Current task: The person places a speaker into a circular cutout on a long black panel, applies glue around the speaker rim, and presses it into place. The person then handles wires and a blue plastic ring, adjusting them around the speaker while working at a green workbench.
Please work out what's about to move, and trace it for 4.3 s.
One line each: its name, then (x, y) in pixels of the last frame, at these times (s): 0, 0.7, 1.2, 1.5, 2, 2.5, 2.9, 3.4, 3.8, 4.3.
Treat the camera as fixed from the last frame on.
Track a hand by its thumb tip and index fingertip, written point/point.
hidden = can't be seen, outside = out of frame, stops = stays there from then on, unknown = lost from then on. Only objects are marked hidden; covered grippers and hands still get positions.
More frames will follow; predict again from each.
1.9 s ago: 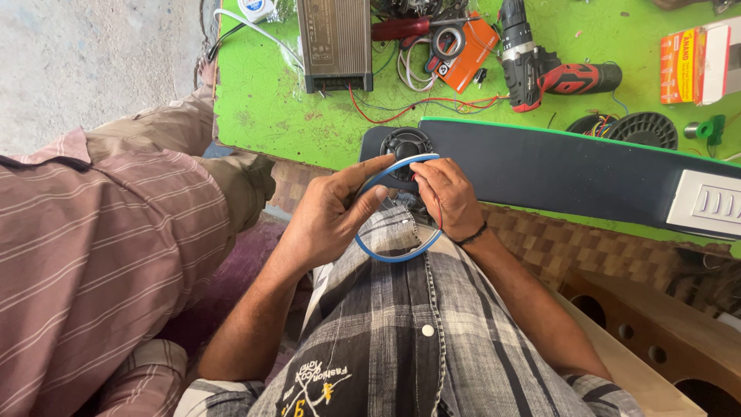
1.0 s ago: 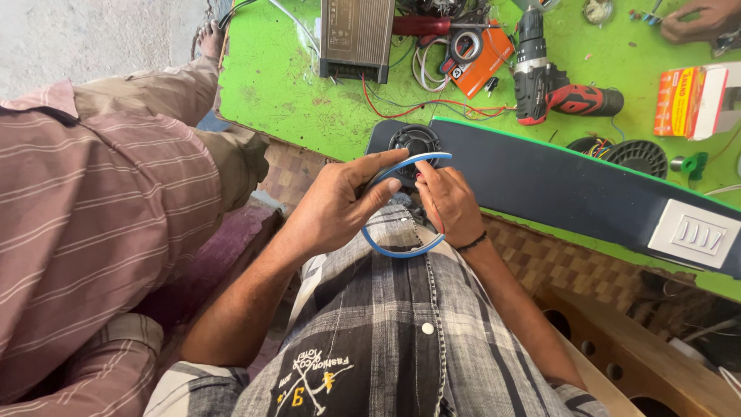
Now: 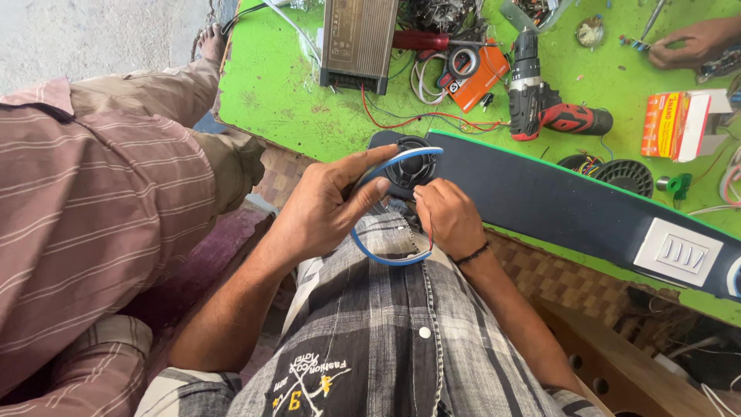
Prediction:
blue and white flexible LED strip: (352, 203) (340, 180) (318, 155) (314, 151) (317, 148) (314, 143) (319, 142) (316, 143) (322, 148) (329, 158)
left hand: (385, 184)/(392, 151) (368, 156)/(369, 122) (325, 110)/(319, 93) (319, 108)/(307, 94) (325, 105)/(317, 84) (327, 96)/(316, 66) (334, 99)/(321, 68) (331, 99)/(318, 68) (337, 106)/(325, 75) (346, 115)/(335, 84)
right hand: (415, 199)/(415, 192) (414, 201)/(414, 185) (410, 221)/(406, 204) (411, 206)/(412, 196) (422, 201)/(420, 190) (415, 198)/(415, 191) (428, 198)/(418, 189) (416, 198)/(416, 190) (420, 197)/(422, 194) (422, 203)/(420, 197)

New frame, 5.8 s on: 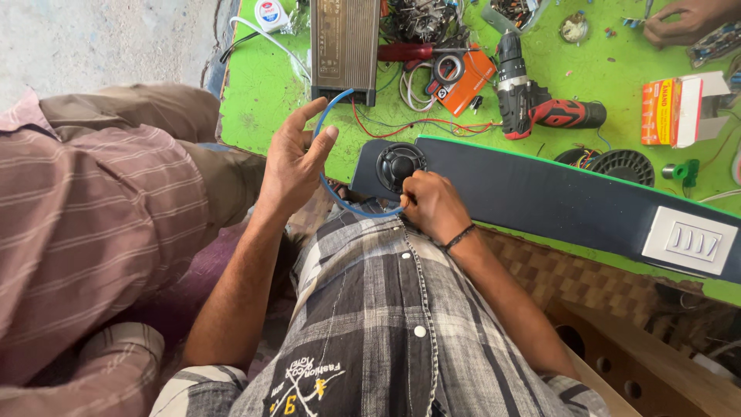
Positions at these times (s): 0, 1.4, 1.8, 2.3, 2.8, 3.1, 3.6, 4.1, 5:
blue and white flexible LED strip: (320, 166) (321, 156) (327, 153) (335, 156) (335, 155) (334, 153) (374, 158) (392, 144) (358, 147)
left hand: (334, 130)/(323, 102) (335, 124)/(313, 82) (346, 133)/(314, 76) (358, 142)/(325, 78) (359, 151)/(326, 83) (363, 162)/(325, 83) (395, 185)/(349, 88) (368, 119)/(368, 97) (389, 212)/(402, 202)

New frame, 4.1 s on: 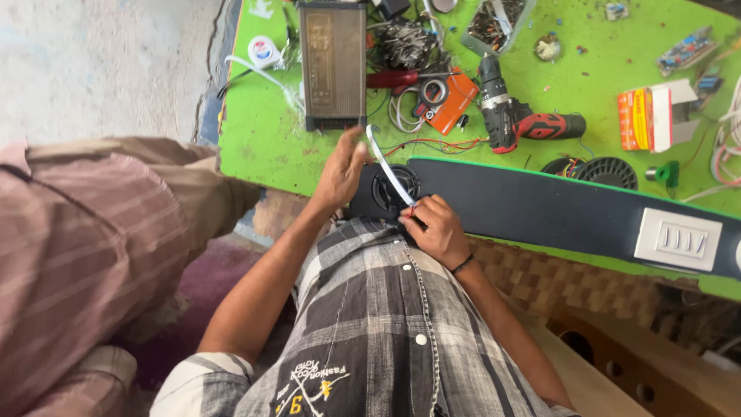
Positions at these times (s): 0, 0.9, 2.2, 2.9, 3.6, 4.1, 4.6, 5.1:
blue and white flexible LED strip: (386, 166) (353, 170) (367, 181) (331, 199) (331, 187) (332, 187) (333, 187) (329, 181)
left hand: (362, 143)/(361, 123) (387, 230)/(399, 219) (404, 216)/(424, 197) (378, 198)/(397, 181) (375, 222)/(401, 187) (377, 218)/(395, 186) (376, 221)/(398, 191) (338, 169)/(352, 164)
right hand: (404, 220)/(410, 216) (395, 228)/(403, 221) (385, 234)/(394, 223) (381, 231)/(383, 220) (371, 228)/(374, 216) stops

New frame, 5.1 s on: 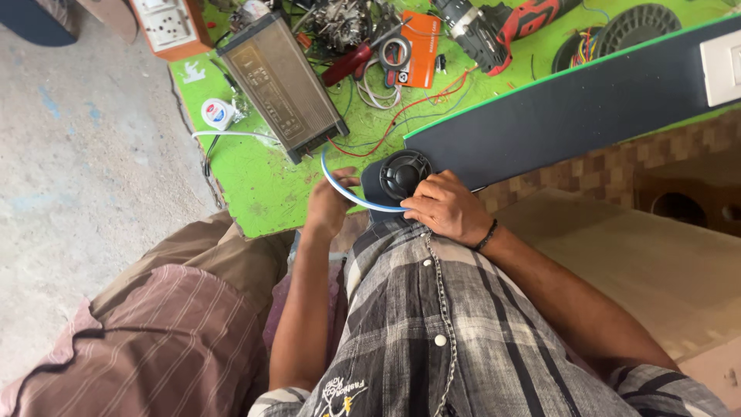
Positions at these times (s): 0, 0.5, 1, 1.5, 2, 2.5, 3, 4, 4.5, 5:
blue and white flexible LED strip: (346, 195) (342, 173) (365, 176) (389, 154) (403, 142) (404, 140) (389, 153) (370, 164) (371, 160) (369, 157)
left hand: (349, 173)/(359, 160) (351, 166)/(344, 157) (373, 178)/(357, 155) (406, 179)/(389, 152) (423, 182)/(408, 160) (422, 182)/(410, 161) (408, 183)/(394, 164) (377, 156)/(369, 134) (375, 156)/(367, 135) (373, 151)/(365, 130)
right hand: (407, 220)/(404, 208) (431, 206)/(426, 197) (433, 199)/(432, 193) (433, 199)/(431, 188) (437, 192)/(436, 182) (435, 190)/(440, 183) (435, 193)/(431, 187) stops

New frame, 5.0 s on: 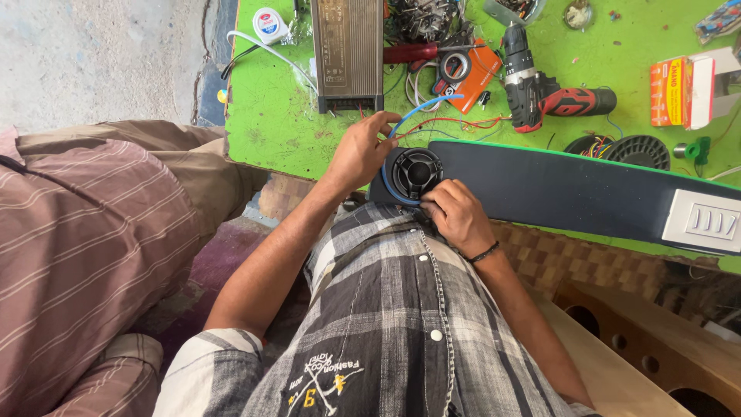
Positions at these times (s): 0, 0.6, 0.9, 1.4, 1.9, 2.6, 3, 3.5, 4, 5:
blue and white flexible LED strip: (388, 144) (398, 148) (394, 155) (385, 152) (391, 155) (409, 148) (416, 149) (413, 149) (411, 145) (408, 142)
left hand: (394, 141)/(397, 118) (410, 148)/(414, 129) (390, 197)/(395, 171) (389, 199)/(394, 179) (395, 208)/(391, 185) (397, 205)/(386, 196) (402, 210)/(397, 205) (407, 210)/(400, 208) (410, 208)/(406, 203) (425, 204)/(413, 196)
right hand: (427, 206)/(428, 198) (418, 209)/(426, 196) (441, 147)/(444, 124) (395, 133)/(386, 127) (431, 133)/(418, 128) (436, 165)/(434, 155) (450, 204)/(438, 191) (439, 203)/(433, 197) (434, 200)/(429, 195) (433, 195)/(432, 190)

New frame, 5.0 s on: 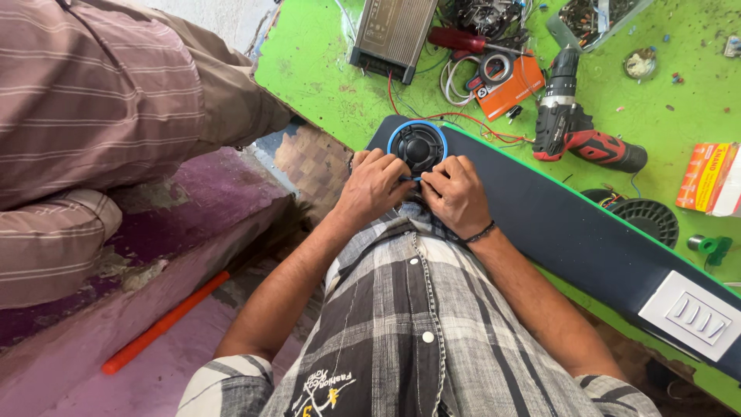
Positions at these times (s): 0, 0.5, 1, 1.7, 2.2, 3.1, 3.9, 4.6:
blue and white flexible LED strip: (418, 122) (419, 123) (418, 115) (379, 126) (378, 129) (381, 126) (378, 103) (421, 123)
right hand: (423, 184)/(424, 177) (420, 187)/(420, 179) (449, 169)/(445, 159) (417, 190)/(418, 180) (417, 193)/(418, 178) (450, 122)/(453, 108) (431, 111)/(434, 97) (444, 192)/(440, 180)

